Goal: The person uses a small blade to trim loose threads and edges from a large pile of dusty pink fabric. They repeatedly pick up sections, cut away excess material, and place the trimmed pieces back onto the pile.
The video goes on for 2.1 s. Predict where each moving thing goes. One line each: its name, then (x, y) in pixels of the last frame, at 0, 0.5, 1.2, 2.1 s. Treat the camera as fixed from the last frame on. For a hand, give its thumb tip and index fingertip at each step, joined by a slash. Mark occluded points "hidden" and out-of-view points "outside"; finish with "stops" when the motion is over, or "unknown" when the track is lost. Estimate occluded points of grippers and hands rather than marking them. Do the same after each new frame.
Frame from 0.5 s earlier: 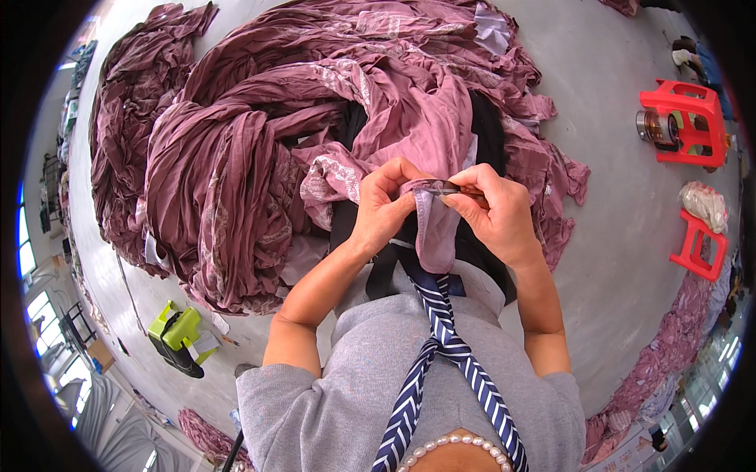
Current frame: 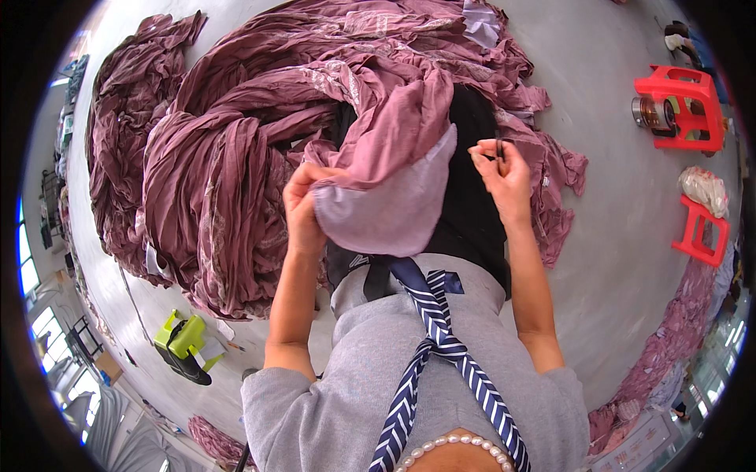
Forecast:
dusty pink garment with lavender lining: (390, 159) (374, 150) (373, 152) (377, 145)
small dark thread snips: (500, 151) (453, 150) hidden (437, 153)
left hand: (327, 185)/(331, 186) (269, 180)/(267, 158) (407, 181)/(409, 170) (399, 192)/(403, 168)
right hand: (474, 156)/(481, 146) (430, 154)/(437, 163) (417, 213)/(411, 196) (427, 159)/(435, 146)

